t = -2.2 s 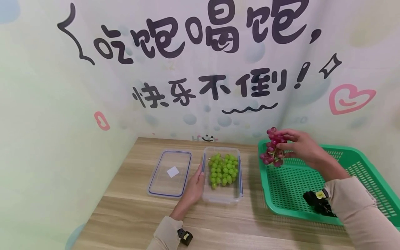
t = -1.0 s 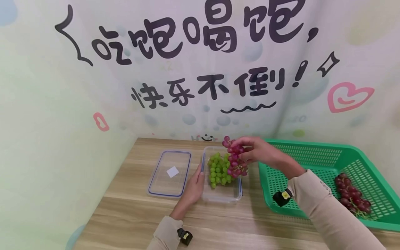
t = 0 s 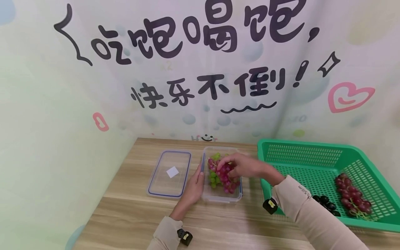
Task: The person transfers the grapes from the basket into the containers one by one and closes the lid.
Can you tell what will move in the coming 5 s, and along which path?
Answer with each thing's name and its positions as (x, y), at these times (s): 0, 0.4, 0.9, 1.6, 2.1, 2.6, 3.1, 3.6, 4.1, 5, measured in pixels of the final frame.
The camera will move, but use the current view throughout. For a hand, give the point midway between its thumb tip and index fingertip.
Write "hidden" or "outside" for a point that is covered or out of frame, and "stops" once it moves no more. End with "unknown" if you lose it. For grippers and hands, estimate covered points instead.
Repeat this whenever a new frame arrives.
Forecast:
bunch of red grapes: (224, 176) (223, 182) (219, 187) stops
bunch of black grapes: (326, 204) (326, 204) (326, 204) (326, 204) (326, 204) (326, 204) (326, 204) (326, 204) (326, 204) (316, 209)
right hand: (222, 173) (221, 180) (218, 186) (223, 175) (243, 158) (264, 158) (286, 167) (305, 180) (307, 191) (306, 201)

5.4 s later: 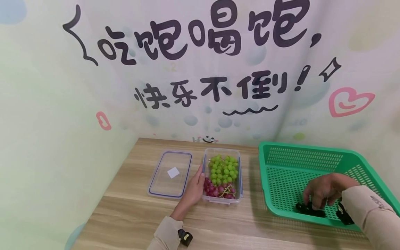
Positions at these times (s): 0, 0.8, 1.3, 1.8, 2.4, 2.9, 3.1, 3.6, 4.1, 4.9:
bunch of black grapes: (311, 209) (301, 192) (297, 179) (290, 169) (273, 164) (256, 168) (250, 170) (235, 177) (228, 183) (231, 183)
right hand: (308, 205) (303, 189) (300, 178) (292, 167) (275, 163) (257, 167) (251, 168) (237, 176) (229, 181) (233, 177)

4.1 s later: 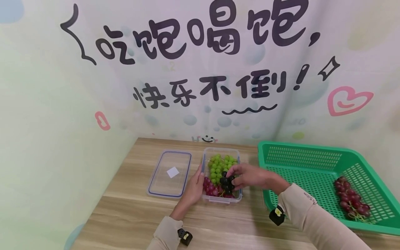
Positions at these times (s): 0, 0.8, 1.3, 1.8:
right hand: (229, 180) (233, 176) (242, 169) (256, 158)

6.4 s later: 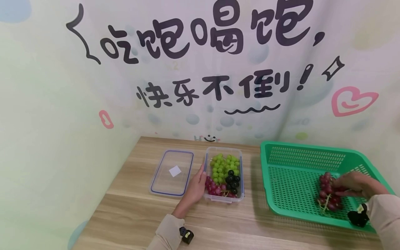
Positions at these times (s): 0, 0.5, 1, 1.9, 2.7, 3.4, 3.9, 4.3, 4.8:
bunch of red grapes: hidden hidden hidden (311, 163) (297, 153) (287, 151) (277, 152) (271, 152) (264, 153)

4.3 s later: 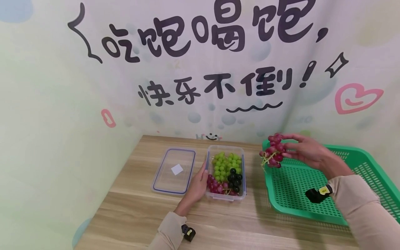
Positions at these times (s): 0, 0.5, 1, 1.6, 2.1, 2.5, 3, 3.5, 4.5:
bunch of red grapes: (273, 151) (266, 152) (262, 153) (256, 154) (249, 155) (242, 158) (234, 161) (228, 163) (220, 165)
right hand: (279, 141) (271, 142) (267, 143) (261, 144) (253, 145) (246, 146) (238, 148) (232, 149) (222, 153)

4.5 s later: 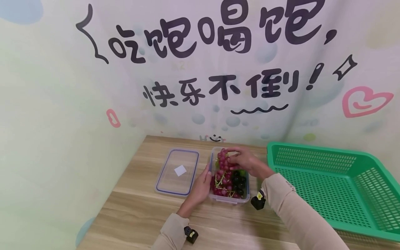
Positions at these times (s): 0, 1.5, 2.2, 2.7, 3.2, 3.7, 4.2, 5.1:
left hand: (208, 167) (208, 167) (182, 160) (162, 161) (159, 162) (161, 163) (162, 164) (157, 168)
right hand: (226, 155) (231, 156) (216, 150) (199, 153) (190, 159) (193, 164) (192, 167) (191, 166)

